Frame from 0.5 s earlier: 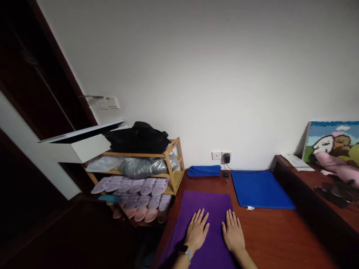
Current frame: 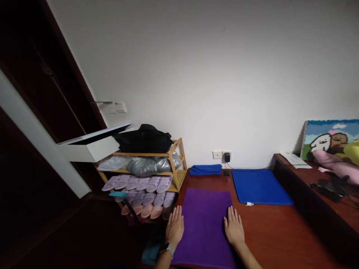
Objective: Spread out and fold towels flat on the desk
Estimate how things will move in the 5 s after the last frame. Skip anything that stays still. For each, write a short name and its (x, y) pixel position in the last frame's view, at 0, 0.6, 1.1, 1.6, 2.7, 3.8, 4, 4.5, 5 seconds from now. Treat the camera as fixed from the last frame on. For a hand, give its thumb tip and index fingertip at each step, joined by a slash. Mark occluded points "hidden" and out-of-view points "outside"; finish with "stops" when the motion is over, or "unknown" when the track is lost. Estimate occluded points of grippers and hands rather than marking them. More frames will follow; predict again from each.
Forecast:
purple towel: (206, 224) (206, 225) (204, 226) (204, 225) (206, 226) (208, 216) (208, 215) (206, 214) (205, 219)
left hand: (182, 218)/(181, 208) (197, 222)/(193, 212) (201, 235)/(203, 220) (194, 227)/(191, 216) (195, 229)/(193, 217) (200, 197)/(197, 190) (197, 196)/(196, 189) (218, 205)/(219, 197) (187, 210)/(186, 201)
right hand: (225, 220)/(229, 210) (226, 227)/(229, 216) (225, 243)/(229, 229) (226, 244)/(230, 230) (227, 230)/(230, 218) (223, 201)/(228, 193) (223, 201)/(228, 193) (223, 201)/(227, 194) (224, 208)/(227, 199)

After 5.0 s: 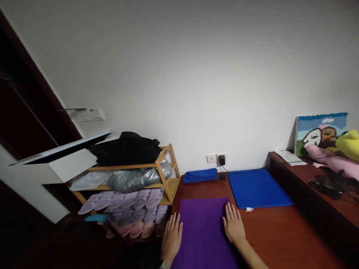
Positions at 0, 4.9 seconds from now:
purple towel: (203, 234) (206, 244)
left hand: (181, 225)/(180, 215) (188, 255)/(186, 238)

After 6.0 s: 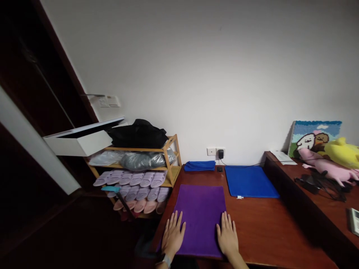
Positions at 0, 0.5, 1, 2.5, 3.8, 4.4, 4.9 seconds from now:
purple towel: (198, 219) (198, 219) (199, 215) (198, 210) stops
left hand: (183, 224)/(181, 212) (197, 217)/(198, 205) (191, 210)/(189, 201) (192, 197)/(190, 190) (201, 190)/(201, 184) (189, 191)/(185, 185) (191, 187)/(191, 184)
right hand: (218, 224)/(223, 213) (218, 219)/(221, 208) (218, 218)/(221, 208) (214, 194)/(218, 186) stops

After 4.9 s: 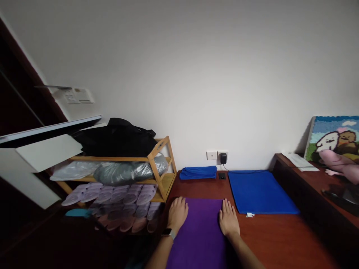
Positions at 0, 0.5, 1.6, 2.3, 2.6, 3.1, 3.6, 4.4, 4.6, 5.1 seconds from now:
purple towel: (200, 235) (196, 232) (196, 234) (194, 244) (195, 244) (198, 248) (196, 251) (198, 254) (196, 254) (196, 252)
left hand: (188, 204)/(188, 199) (216, 209)/(216, 201) (222, 228)/(222, 216) (200, 238)/(198, 222) (225, 251)/(224, 231) (172, 253)/(169, 236) outside/(231, 257) outside/(179, 260) outside/(222, 267) outside/(179, 254)
right hand: (221, 210)/(224, 200) (221, 211)/(223, 200) (221, 233)/(220, 218) (222, 237)/(225, 222) (224, 248)/(223, 229) (224, 243)/(227, 227) outside/(224, 250) outside/(229, 255) outside/(226, 265) outside/(227, 266)

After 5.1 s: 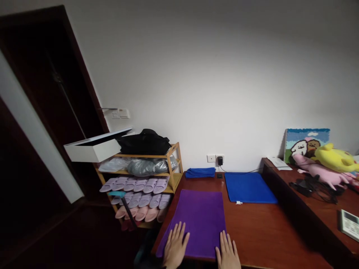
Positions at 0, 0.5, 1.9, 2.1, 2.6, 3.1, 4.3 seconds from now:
purple towel: (197, 222) (198, 222) (198, 218) (198, 218) (198, 216) (200, 217) (198, 211)
left hand: (189, 235)/(185, 223) (176, 240)/(173, 228) (187, 216)/(182, 208) (186, 216)/(183, 208) (201, 213)/(199, 203) (195, 207)/(192, 200) (207, 202)/(206, 194)
right hand: (216, 247)/(219, 234) (217, 246)/(220, 234) (215, 220)/(219, 211) (214, 210)/(218, 202) (216, 209)/(219, 201) (216, 210)/(219, 202) (216, 200)/(219, 193)

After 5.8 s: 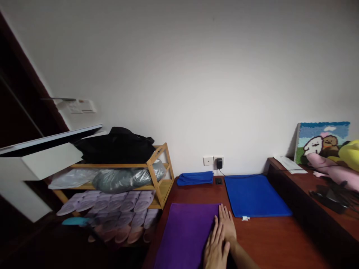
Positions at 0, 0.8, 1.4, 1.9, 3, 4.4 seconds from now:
purple towel: (192, 238) (195, 253) (192, 252) (194, 253) (192, 255) (194, 256)
left hand: (224, 240)/(221, 224) (182, 246)/(176, 232) (223, 253)/(219, 235) (177, 250)/(172, 233) outside/(172, 255) outside/(166, 258)
right hand: (216, 217)/(219, 206) (217, 245)/(221, 229) (220, 255)/(219, 235) (218, 251)/(222, 234) (220, 262)/(223, 242) outside/(227, 267)

